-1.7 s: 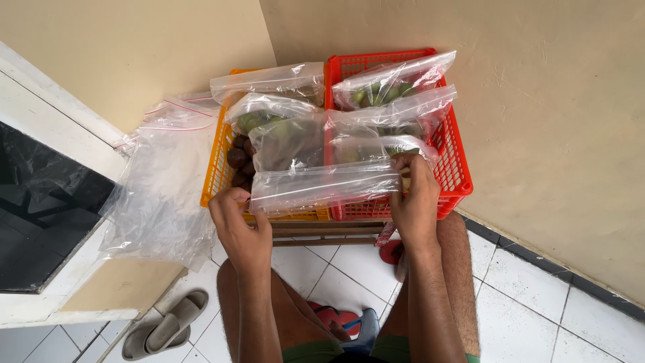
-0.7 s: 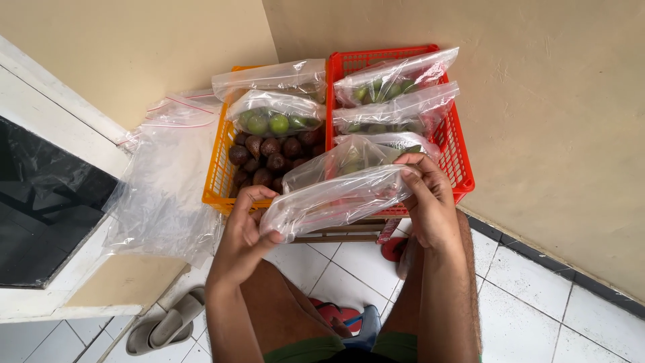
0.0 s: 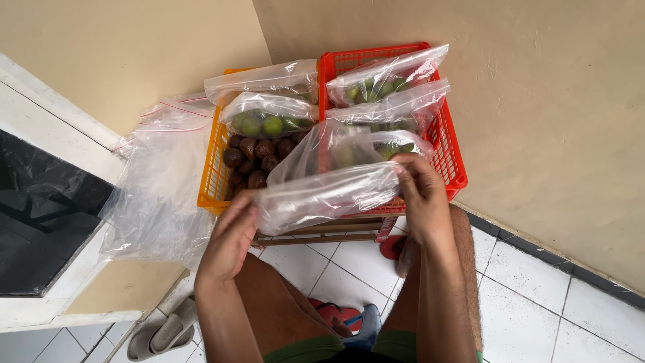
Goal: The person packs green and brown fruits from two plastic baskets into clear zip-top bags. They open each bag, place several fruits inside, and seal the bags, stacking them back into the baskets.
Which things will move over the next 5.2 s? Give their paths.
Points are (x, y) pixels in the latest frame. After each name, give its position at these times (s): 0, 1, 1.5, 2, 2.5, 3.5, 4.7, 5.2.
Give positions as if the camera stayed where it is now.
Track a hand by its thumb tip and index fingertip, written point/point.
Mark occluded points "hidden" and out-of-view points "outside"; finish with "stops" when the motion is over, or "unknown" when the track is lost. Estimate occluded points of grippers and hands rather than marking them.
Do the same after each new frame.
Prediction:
clear zip-top bag: (324, 184) (321, 194) (333, 198) (340, 208) (322, 188) (313, 153) (258, 158) (268, 159)
left hand: (250, 208)/(268, 196) (269, 210)/(258, 218) (288, 216)/(261, 219) (283, 208)/(281, 222) (281, 203)/(250, 184) (282, 169)/(261, 143) (224, 165)/(225, 134) (229, 159)/(230, 138)
right hand: (399, 170)/(389, 163) (378, 175)/(381, 166) (403, 162)/(413, 150) (395, 163)/(419, 162) (373, 187)/(380, 148) (368, 167)/(351, 121) (293, 161)/(287, 159) (401, 180)/(408, 174)

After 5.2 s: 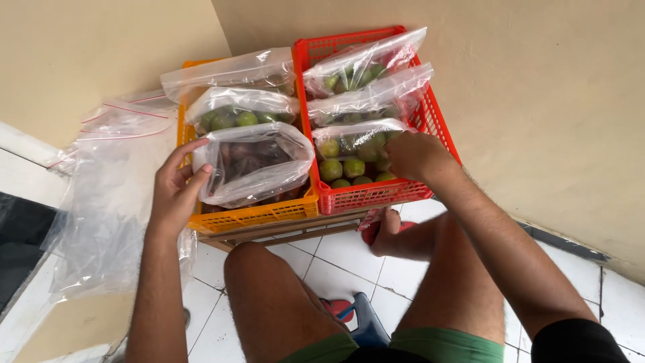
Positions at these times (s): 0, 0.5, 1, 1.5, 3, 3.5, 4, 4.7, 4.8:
clear zip-top bag: (254, 163) (251, 163) (241, 173) (234, 165) (242, 165) (238, 165) (231, 162) stops
green lime: hidden hidden (217, 162) (211, 177) stops
yellow-green lime: hidden hidden hidden hidden (349, 163) (250, 121) (206, 178) hidden hidden
left hand: (209, 168)/(207, 144) (203, 170)/(199, 142) (198, 175)/(191, 139) (189, 178)/(180, 135) (193, 178)/(188, 142) (195, 181)/(189, 145) (189, 180)/(184, 139) (187, 180)/(182, 140) (187, 180)/(180, 135)
right hand: (392, 172)/(398, 164) (398, 176)/(393, 160) (221, 182)/(206, 166) (224, 183)/(215, 173) (365, 169)/(346, 156) (264, 125)/(243, 102) (195, 187)/(202, 183) (224, 195)/(211, 192) (227, 195)/(211, 193)

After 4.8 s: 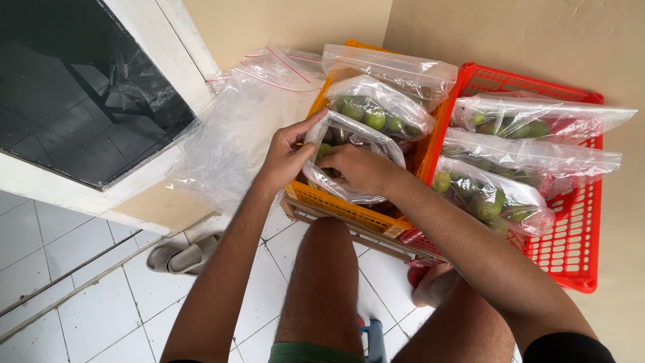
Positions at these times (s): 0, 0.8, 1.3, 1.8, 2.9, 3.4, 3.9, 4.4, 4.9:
green lime: hidden hidden (433, 204) (440, 198) (339, 144) stops
right hand: (333, 180)/(320, 171) (331, 167)/(324, 161) (449, 217)/(434, 204) (449, 217)/(436, 185) (352, 157)/(332, 136) (346, 160)/(337, 133) (344, 155)/(335, 129) (381, 160)/(368, 149) (478, 239)/(451, 226)

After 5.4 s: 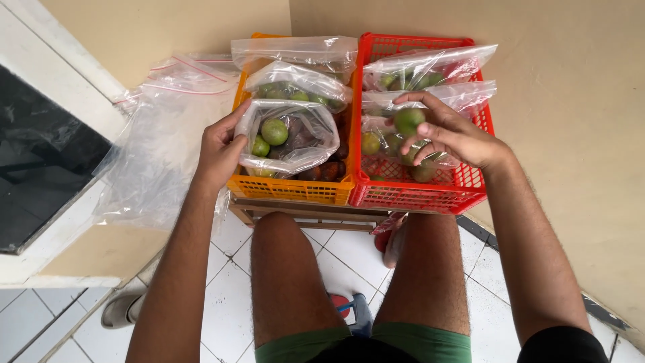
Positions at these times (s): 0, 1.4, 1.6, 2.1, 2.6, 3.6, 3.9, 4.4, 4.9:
green lime: (408, 121) (278, 154) (282, 158) stops
green lime: hidden hidden hidden hidden hidden (297, 129) (293, 141) (287, 138) (287, 137)
right hand: (419, 128)/(395, 102) (280, 162)/(266, 151) (288, 149)/(275, 142) (412, 152)/(410, 150) (408, 153)/(396, 146) (300, 145)/(289, 117) (293, 154)/(289, 126) (296, 149)/(277, 117) (294, 146)/(279, 125)

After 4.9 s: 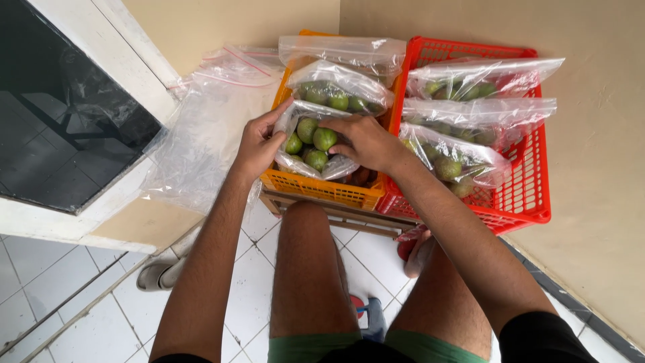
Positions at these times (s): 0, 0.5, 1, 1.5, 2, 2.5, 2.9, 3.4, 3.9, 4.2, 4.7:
green lime: (324, 138) (332, 144) (338, 145) (359, 132) (359, 138) (364, 136) stops
green lime: hidden hidden hidden hidden hidden hidden hidden (402, 112) (339, 134) stops
right hand: (331, 148)/(318, 125) (333, 156)/(319, 133) (343, 159)/(339, 134) (369, 144)/(360, 119) (368, 136)/(357, 126) (441, 174)/(422, 173) (472, 175)/(454, 175) (411, 124)/(402, 90) (340, 145)/(342, 125) (342, 152)/(336, 128) (340, 149)/(341, 123)

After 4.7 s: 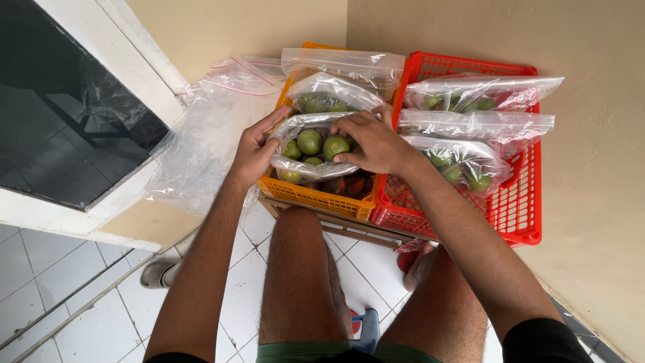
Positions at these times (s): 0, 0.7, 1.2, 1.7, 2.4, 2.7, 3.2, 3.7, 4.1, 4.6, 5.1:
clear zip-top bag: (317, 148) (320, 145) (320, 149) (378, 120) (466, 184) (465, 182) (472, 180) (472, 191) (471, 166) (463, 175) (464, 175)
green lime: (292, 150) (292, 150) (292, 149) (335, 107) hidden hidden hidden hidden hidden hidden hidden
yellow-green lime: (289, 173) (289, 173) (289, 171) (328, 139) hidden hidden hidden hidden hidden hidden hidden
green lime: (309, 141) (309, 141) (310, 143) (365, 116) hidden hidden hidden hidden hidden hidden hidden
green lime: (312, 163) (312, 163) (314, 165) (358, 152) hidden hidden hidden hidden hidden hidden hidden
green lime: (359, 148) (359, 148) (357, 152) (427, 159) hidden hidden hidden hidden hidden hidden hidden
green lime: (336, 147) (341, 153) (333, 163) (390, 162) hidden hidden hidden hidden hidden hidden hidden
left hand: (274, 144)/(285, 106) (273, 144)/(284, 106) (268, 142)/(281, 112) (301, 78)/(332, 55) (434, 164)/(430, 157) (433, 166)/(427, 161) (437, 159)/(432, 156) (434, 164)/(432, 157) (437, 149)/(436, 139) (434, 149)/(430, 144) (432, 147)/(430, 142)
right hand: (333, 160)/(336, 134) (347, 124)/(347, 114) (363, 140)/(362, 126) (473, 95)/(454, 92) (516, 180)/(533, 167) (518, 182)/(533, 167) (522, 181)/(536, 165) (518, 199)/(529, 190) (519, 179)/(534, 166) stops

